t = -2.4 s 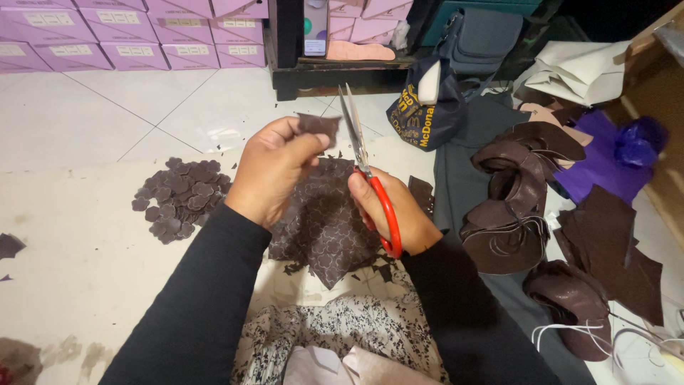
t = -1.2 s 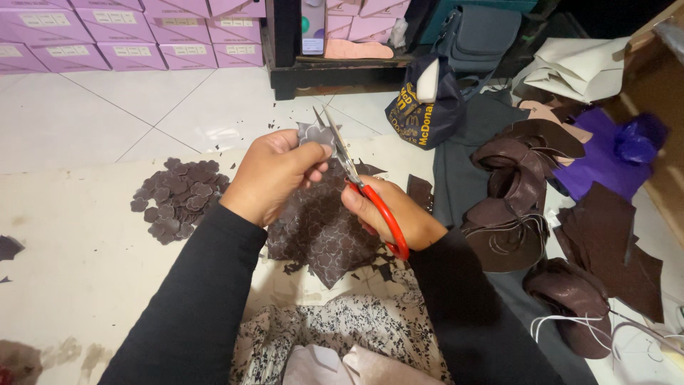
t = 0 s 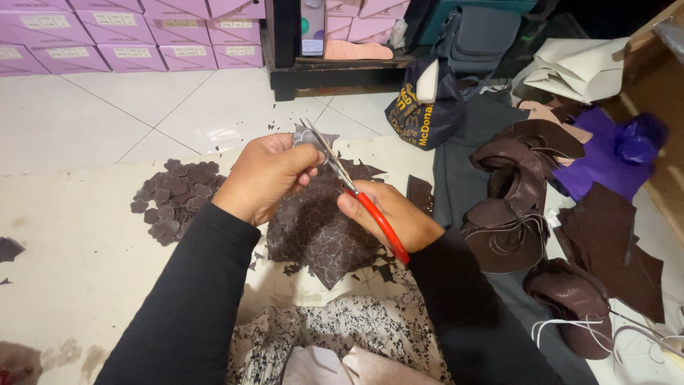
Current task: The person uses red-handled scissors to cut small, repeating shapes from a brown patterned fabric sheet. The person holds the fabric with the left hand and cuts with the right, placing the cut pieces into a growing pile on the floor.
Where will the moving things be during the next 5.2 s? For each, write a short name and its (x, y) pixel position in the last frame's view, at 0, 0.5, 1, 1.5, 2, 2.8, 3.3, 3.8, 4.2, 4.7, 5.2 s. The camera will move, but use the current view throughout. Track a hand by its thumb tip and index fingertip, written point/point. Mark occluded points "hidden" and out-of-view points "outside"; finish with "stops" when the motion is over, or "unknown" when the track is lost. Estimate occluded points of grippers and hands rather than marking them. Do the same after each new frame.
red-handled scissors: (352, 188) (356, 184) (357, 180) (359, 178) (352, 177) (354, 179) (359, 169) (347, 176) stops
small brown fabric piece: (312, 140) (318, 140) (323, 144) (323, 146) (320, 137) (317, 143) (329, 126) (318, 132) (321, 135) (306, 129) (296, 126)
left hand: (319, 153)/(321, 159) (319, 147)/(327, 148) (320, 142)/(320, 141) (326, 141)/(327, 143) (325, 135)/(327, 133) (321, 138)/(325, 140) (332, 142)/(331, 131) (322, 133)/(325, 141) (325, 136)/(331, 140) (315, 131)/(318, 135) (309, 134)/(307, 130)
right hand: (339, 202)/(351, 216) (349, 194)/(359, 216) (353, 188)/(359, 215) (355, 185)/(360, 214) (343, 182)/(351, 210) (343, 189)/(348, 210) (349, 174)/(348, 200) (337, 181)/(341, 208) (339, 179)/(343, 208) (336, 182)/(349, 209) (335, 188)/(354, 212)

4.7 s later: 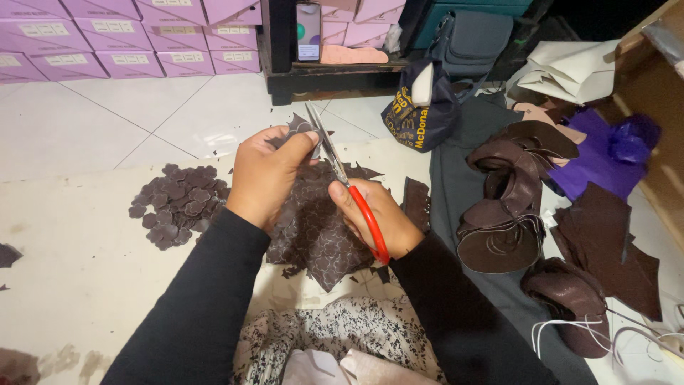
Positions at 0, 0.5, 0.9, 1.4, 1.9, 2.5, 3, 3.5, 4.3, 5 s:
small brown fabric piece: (302, 133) (293, 130) (297, 133) (294, 130) (297, 124) (300, 125) (306, 134) (306, 133) (321, 141) (321, 137)
left hand: (312, 134)/(314, 138) (305, 137)/(304, 134) (312, 142)/(315, 144) (307, 140)/(310, 146) (305, 140)/(302, 142) (306, 142)/(303, 144) (315, 147)/(310, 151) (314, 146)/(313, 147) (330, 146)/(324, 147) (321, 139)/(325, 138)

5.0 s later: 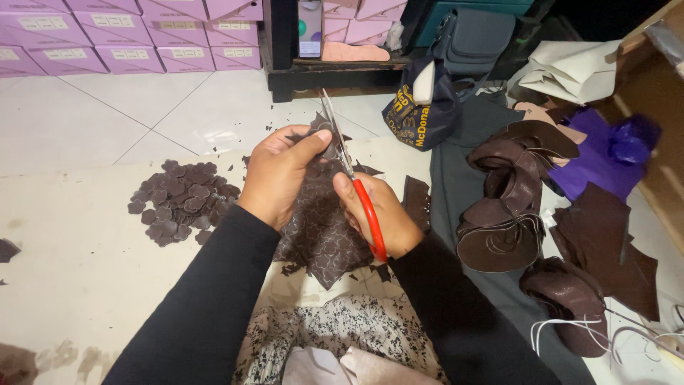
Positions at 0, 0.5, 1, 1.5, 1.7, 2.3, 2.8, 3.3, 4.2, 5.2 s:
red-handled scissors: (351, 173) (368, 163) (348, 177) (348, 181) (347, 182) (350, 175) (340, 177) (342, 177) (346, 178) (328, 175)
small brown fabric piece: (323, 134) (319, 135) (309, 141) (305, 143) (305, 143) (313, 132) (305, 131) (308, 130) (304, 130) (296, 124)
left hand: (323, 136)/(326, 135) (323, 138)/(322, 133) (319, 141)/(324, 143) (317, 145)/(318, 152) (316, 145)/(318, 153) (323, 145)/(322, 144) (316, 140)/(322, 142) (318, 140)/(322, 143) (315, 139)/(321, 142) (301, 137)/(307, 137)
right hand: (341, 177)/(348, 205) (363, 163)/(351, 191) (339, 186)/(350, 210) (334, 198)/(351, 209) (332, 196)/(351, 206) (339, 181)/(351, 206) (335, 186)/(338, 212) (336, 183)/(338, 209) (338, 181)/(348, 211) (324, 179)/(323, 205)

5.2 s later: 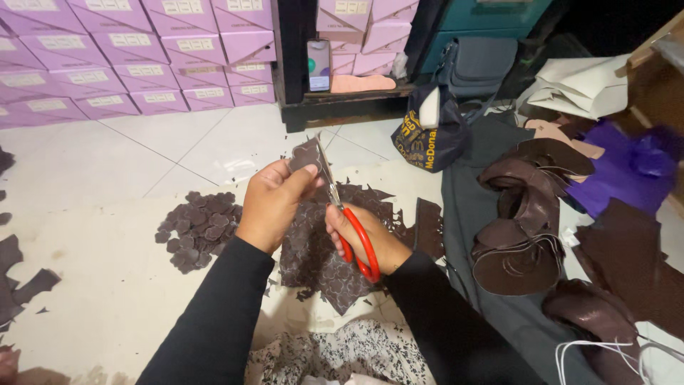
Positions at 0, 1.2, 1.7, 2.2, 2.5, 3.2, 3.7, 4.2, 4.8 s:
red-handled scissors: (338, 203) (342, 203) (345, 204) (347, 203) (347, 203) (349, 200) (354, 196) (396, 177) (351, 198)
small brown fabric piece: (306, 157) (308, 158) (313, 160) (317, 162) (320, 162) (324, 164) (310, 159) (340, 192) (316, 159)
left hand: (311, 169)/(317, 168) (310, 167)/(317, 166) (317, 171)/(321, 172) (319, 170)/(319, 167) (322, 169)/(321, 168) (326, 166)/(323, 175) (312, 164)/(307, 167) (341, 202)/(344, 196) (314, 166)/(316, 176)
right hand: (333, 208)/(334, 232) (335, 211)/(349, 233) (337, 212)/(349, 233) (339, 212)/(352, 232) (341, 209)/(350, 232) (339, 203)/(346, 229) (346, 200)/(356, 230) (357, 192)/(362, 190) (332, 215)/(334, 226)

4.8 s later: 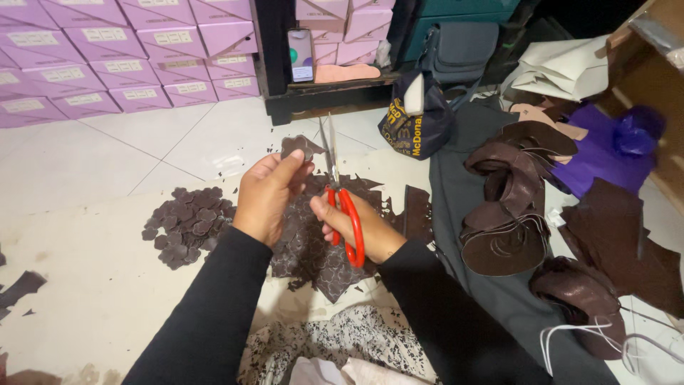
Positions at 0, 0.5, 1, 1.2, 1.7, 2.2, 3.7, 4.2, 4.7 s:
small brown fabric piece: (299, 148) (298, 146) (295, 144) (292, 143) (286, 145) (279, 147) (296, 157) stops
left hand: (297, 154)/(300, 164) (298, 151)/(299, 164) (296, 149)/(298, 157) (293, 148)/(297, 156) (285, 148)/(289, 155) (281, 148)/(284, 157) (301, 164)/(308, 167) (300, 159)/(305, 162) (301, 162)/(302, 165)
right hand: (317, 202)/(320, 214) (321, 195)/(320, 220) (321, 191)/(329, 222) (321, 191)/(330, 220) (319, 196)/(335, 223) (316, 202)/(339, 227) (323, 198)/(332, 226) stops

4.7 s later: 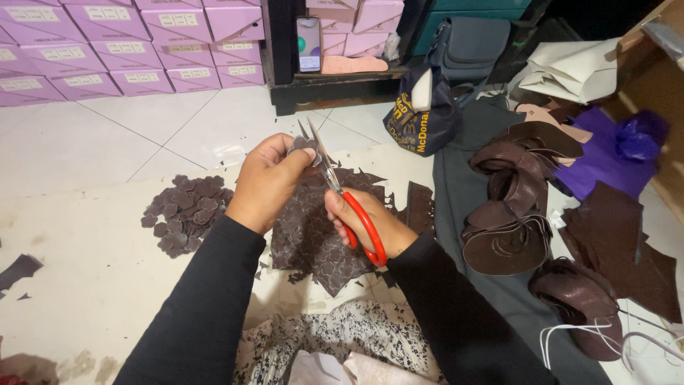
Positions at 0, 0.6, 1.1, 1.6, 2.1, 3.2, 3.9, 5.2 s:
red-handled scissors: (336, 186) (337, 184) (337, 185) (336, 182) (333, 180) (375, 161) (422, 152) (413, 166)
left hand: (309, 153)/(310, 156) (307, 150)/(308, 149) (309, 153)/(306, 150) (309, 151)/(307, 150) (301, 145)/(298, 144) (300, 157)/(304, 154) (229, 180)/(205, 170) (341, 241)/(336, 237)
right hand: (330, 194)/(336, 219) (333, 190)/(338, 219) (331, 195)/(338, 220) (330, 189)/(343, 218) (325, 186)/(338, 214) (377, 158)/(361, 188) (421, 146)/(399, 179) (395, 170)/(394, 201)

